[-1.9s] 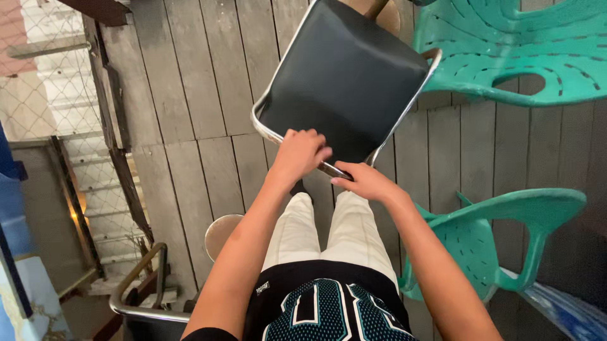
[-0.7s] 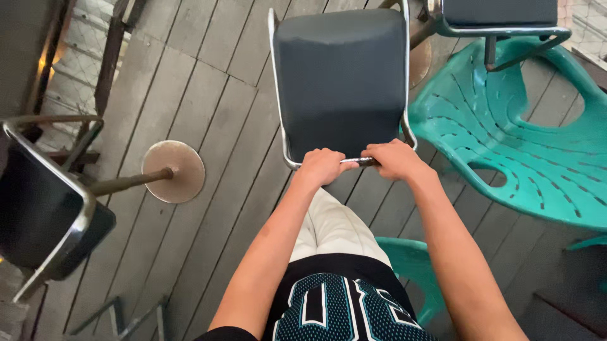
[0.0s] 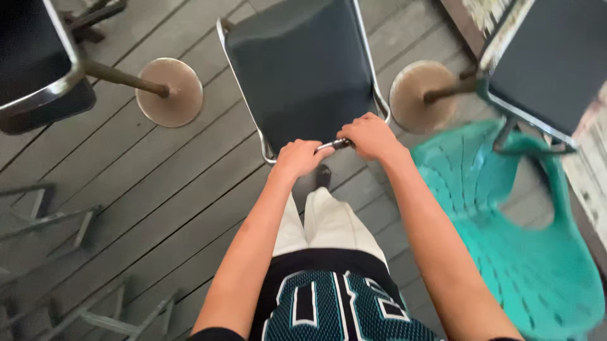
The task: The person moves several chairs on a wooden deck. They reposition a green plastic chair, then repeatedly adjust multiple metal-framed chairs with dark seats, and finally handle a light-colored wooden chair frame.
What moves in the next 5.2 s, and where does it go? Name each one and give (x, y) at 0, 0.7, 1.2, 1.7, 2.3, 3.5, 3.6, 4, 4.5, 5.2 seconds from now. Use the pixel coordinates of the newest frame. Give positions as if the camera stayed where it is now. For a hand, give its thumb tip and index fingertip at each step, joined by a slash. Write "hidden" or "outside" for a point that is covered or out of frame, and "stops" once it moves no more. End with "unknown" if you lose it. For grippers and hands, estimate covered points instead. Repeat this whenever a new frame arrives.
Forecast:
black-seated chrome bar stool: (302, 78) (243, 66) (233, 65) (207, 56) (199, 16) outside outside outside outside outside
left hand: (332, 151)/(321, 156) (287, 131)/(273, 138) (266, 138)/(252, 136) (237, 119)/(226, 124) (232, 75)/(224, 87) outside/(219, 16) outside/(214, 12) outside/(208, 16) outside/(209, 13) (257, 4)/(243, 28)
right hand: (354, 144)/(341, 141) (308, 130)/(307, 123) (284, 135)/(286, 128) (259, 120)/(260, 113) (257, 75)/(256, 70) outside outside outside outside (281, 13)/(280, 8)

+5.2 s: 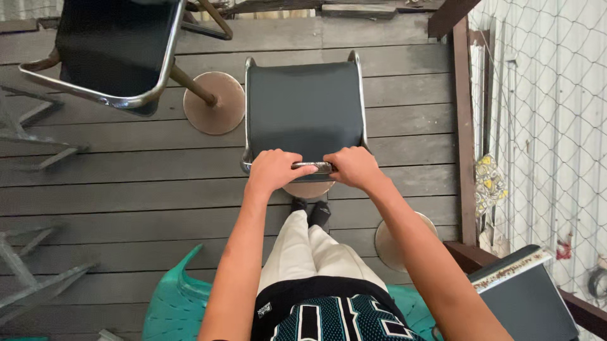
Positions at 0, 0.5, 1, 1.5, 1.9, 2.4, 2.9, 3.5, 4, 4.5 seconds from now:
black-seated chrome bar stool: (305, 116) (300, 114) (306, 60) (304, 36) (318, 45) (322, 87) (313, 95) stops
left hand: (316, 169)/(298, 168) (313, 178)/(298, 179) (312, 124)/(298, 128) (310, 96)/(297, 104) (313, 103)/(296, 106) (321, 153)/(304, 150) (376, 192)/(388, 180) (398, 289)/(420, 291) (428, 303)/(453, 297) (455, 293)/(469, 287)
right hand: (331, 173)/(333, 169) (330, 180)/(327, 170) (330, 127)/(329, 121) (332, 108)/(329, 100) (329, 114)/(333, 105) (364, 177)/(372, 161) (391, 218)/(399, 211) (409, 301)/(425, 300) (410, 307)/(432, 301) (421, 300)/(430, 299)

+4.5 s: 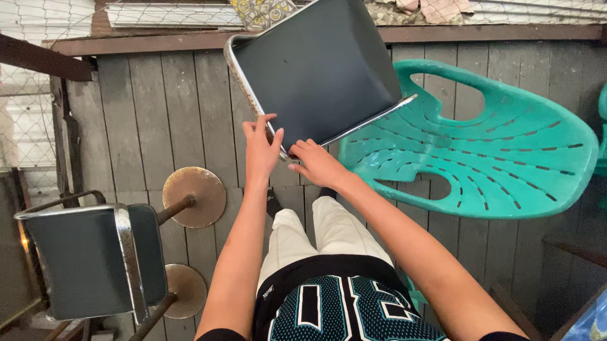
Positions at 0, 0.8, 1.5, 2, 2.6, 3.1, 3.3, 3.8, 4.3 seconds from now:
black-seated chrome bar stool: (313, 74) (312, 102) (293, 125) (298, 123) (308, 127) (310, 122) (306, 119) (306, 120) (239, 147)
left hand: (281, 129)/(274, 113) (287, 162)/(277, 154) (287, 197)/(274, 188) (271, 177)/(267, 170) (290, 192)/(281, 187) (312, 198)/(305, 190) (310, 198)/(295, 187) (319, 198)/(292, 195) (288, 211)/(274, 218)
right hand: (287, 169)/(289, 156) (291, 195)/(295, 184) (295, 221)/(298, 213) (282, 209)/(284, 194) (306, 216)/(306, 200) (338, 206)/(341, 196) (325, 203)/(332, 191) (321, 204)/(324, 193) (295, 210)/(295, 199)

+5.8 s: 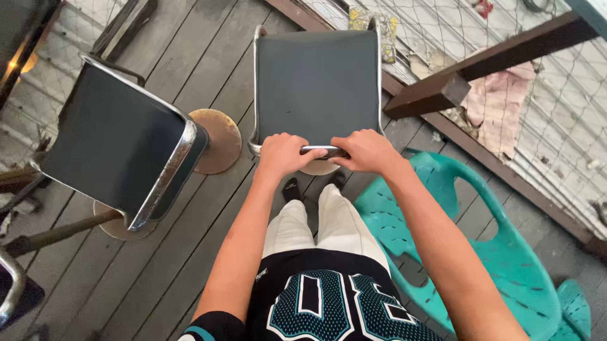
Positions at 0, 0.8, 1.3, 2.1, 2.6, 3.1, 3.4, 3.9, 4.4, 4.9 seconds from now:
black-seated chrome bar stool: (318, 90) (306, 63) (287, 68) (216, 25) (198, 7) (195, 0) outside outside outside outside
left hand: (325, 155)/(300, 158) (331, 112)/(309, 127) (325, 118)/(307, 135) (262, 67)/(259, 88) (240, 41)/(240, 71) (239, 26)/(239, 53) (232, 17)/(233, 44) (227, 23)/(227, 45) (237, 23)/(238, 45) (240, 16)/(238, 41)
right hand: (334, 162)/(339, 150) (344, 119)/(344, 104) (338, 119)/(336, 106) (275, 62)/(270, 49) (253, 36)/(248, 24) (250, 21)/(246, 7) (244, 15)/(239, 2) (237, 18)/(234, 8) (255, 21)/(251, 13) (257, 14)/(254, 5)

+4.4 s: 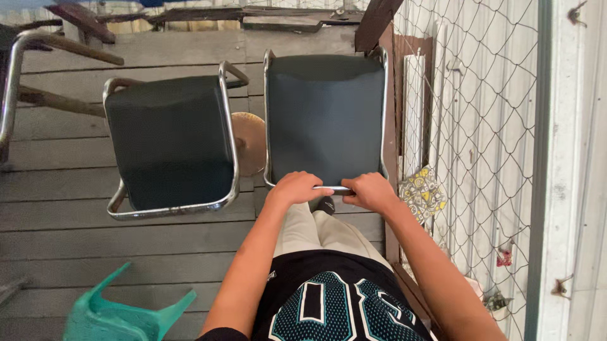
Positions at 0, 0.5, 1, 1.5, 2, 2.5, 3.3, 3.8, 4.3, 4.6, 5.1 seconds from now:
black-seated chrome bar stool: (171, 144) (171, 144) (171, 144) (171, 144) (178, 137) (180, 132) (154, 124) (94, 123) (94, 118) (103, 126) (105, 133)
left hand: (332, 192)/(318, 193) (338, 192)/(321, 193) (292, 174)/(289, 170) (173, 195)/(169, 194) (157, 210)/(154, 203) (161, 213)/(156, 208) (140, 202)/(136, 197) (87, 200)/(86, 196) (74, 196)/(73, 193) (81, 205)/(73, 203) (83, 207)/(78, 202)
right hand: (345, 199)/(349, 189) (351, 195)/(356, 186) (320, 193)/(323, 174) (196, 221)/(193, 199) (172, 212)/(183, 201) (171, 212)/(192, 203) (147, 203)/(173, 195) (88, 195)/(114, 182) (88, 194)/(116, 184) (94, 205)/(123, 196) (97, 208)/(125, 200)

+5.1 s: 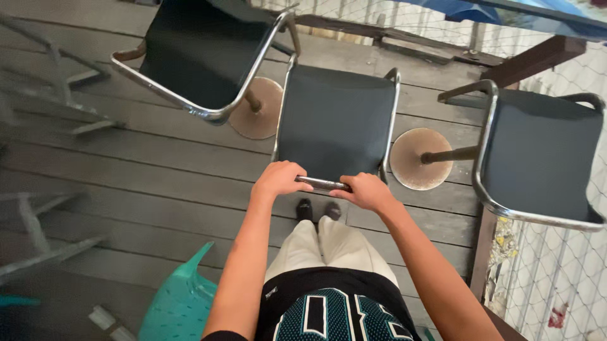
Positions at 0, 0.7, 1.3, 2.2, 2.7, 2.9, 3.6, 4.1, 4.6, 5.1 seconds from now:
black-seated chrome bar stool: (543, 156) (543, 156) (543, 156) (543, 156) (543, 156) (543, 156) (529, 160) (529, 161) (532, 164) (532, 158)
left hand: (310, 190)/(299, 184) (316, 197)/(307, 191) (314, 196)/(303, 191) (351, 196)/(349, 190) (411, 228)/(411, 224) (462, 232)/(467, 223) (526, 232)/(508, 224) (529, 236)/(512, 227) (540, 240)/(523, 228) (529, 229)/(513, 219)
right hand: (331, 194)/(347, 191) (340, 200)/(352, 196) (338, 198)/(348, 190) (374, 201)/(381, 188) (442, 225)/(454, 215) (490, 223)/(506, 212) (548, 235)/(559, 233) (544, 238)/(556, 236) (550, 238)/(559, 232) (541, 232)/(555, 230)

